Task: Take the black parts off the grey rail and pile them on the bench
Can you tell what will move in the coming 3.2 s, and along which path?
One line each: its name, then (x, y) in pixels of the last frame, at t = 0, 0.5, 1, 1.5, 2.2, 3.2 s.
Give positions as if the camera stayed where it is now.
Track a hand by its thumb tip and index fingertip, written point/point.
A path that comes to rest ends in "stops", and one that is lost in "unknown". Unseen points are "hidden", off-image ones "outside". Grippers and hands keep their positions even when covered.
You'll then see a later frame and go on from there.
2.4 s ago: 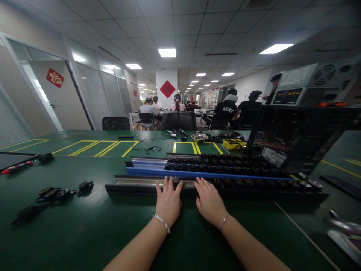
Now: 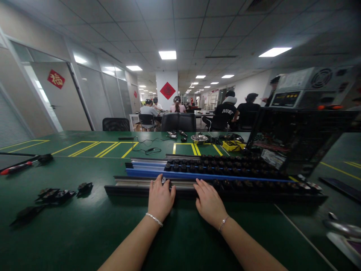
black plastic part with metal insert: (164, 180) (162, 180) (160, 181) (155, 180) (148, 180) (141, 180)
left hand: (173, 186)/(169, 181) (173, 189)/(168, 181) (172, 189)/(166, 180) (168, 188)/(161, 180) (160, 187)/(155, 180) (152, 186)/(149, 181)

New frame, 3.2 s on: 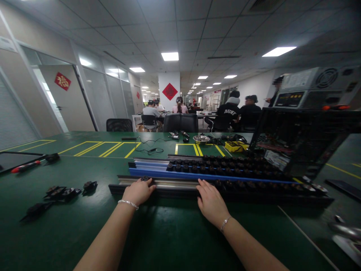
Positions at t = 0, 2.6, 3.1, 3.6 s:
black plastic part with metal insert: (144, 179) hidden (125, 177) hidden

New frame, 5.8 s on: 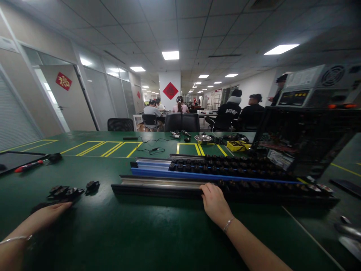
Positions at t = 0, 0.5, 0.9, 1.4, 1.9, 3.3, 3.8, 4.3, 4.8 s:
black plastic part with metal insert: hidden hidden hidden hidden (210, 186) (207, 185) (204, 185) (201, 184) (199, 184)
right hand: (205, 195)/(200, 191) (205, 195)/(200, 191) (205, 193)/(202, 187) (210, 188)/(210, 180) (208, 189)/(208, 179) (207, 191)/(210, 182) (206, 192)/(207, 184) (205, 195)/(204, 188) (203, 196)/(202, 190)

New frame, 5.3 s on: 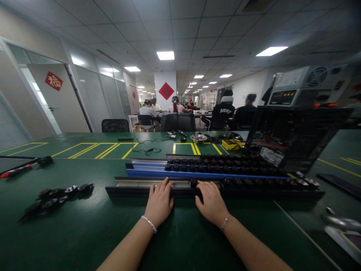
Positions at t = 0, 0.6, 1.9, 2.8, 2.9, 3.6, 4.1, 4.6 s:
black plastic part with metal insert: (193, 183) (192, 183) (188, 183) (186, 182) (185, 182) (183, 182) (180, 183) (179, 182)
left hand: (171, 197)/(173, 183) (171, 198)/(174, 184) (174, 204)/(184, 189) (175, 204)/(185, 187) (175, 204)/(185, 187) (175, 204)/(185, 187) (176, 204)/(185, 186) (177, 201)/(185, 183)
right hand: (198, 196)/(196, 188) (198, 197)/(194, 188) (196, 199)/(191, 185) (196, 199)/(188, 184) (195, 199)/(188, 184) (194, 201)/(187, 187) (194, 202)/(185, 186) (194, 201)/(187, 183)

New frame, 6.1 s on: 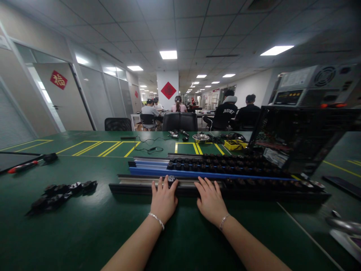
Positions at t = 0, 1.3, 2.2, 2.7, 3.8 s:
black plastic part with metal insert: (171, 179) (164, 179) (161, 179) (157, 179) (150, 179)
left hand: (174, 196)/(177, 180) (174, 188)/(171, 178) (171, 187)/(167, 178) (168, 186)/(164, 178) (160, 185)/(156, 178)

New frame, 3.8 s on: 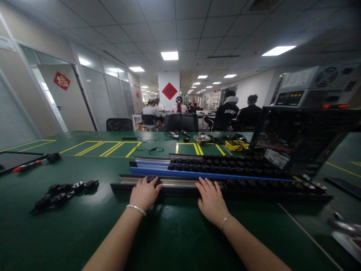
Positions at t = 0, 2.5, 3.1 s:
black plastic part with metal insert: (151, 178) (130, 177) (126, 177)
left hand: (161, 185)/(157, 178) (140, 179)/(136, 176) (136, 178)/(133, 176)

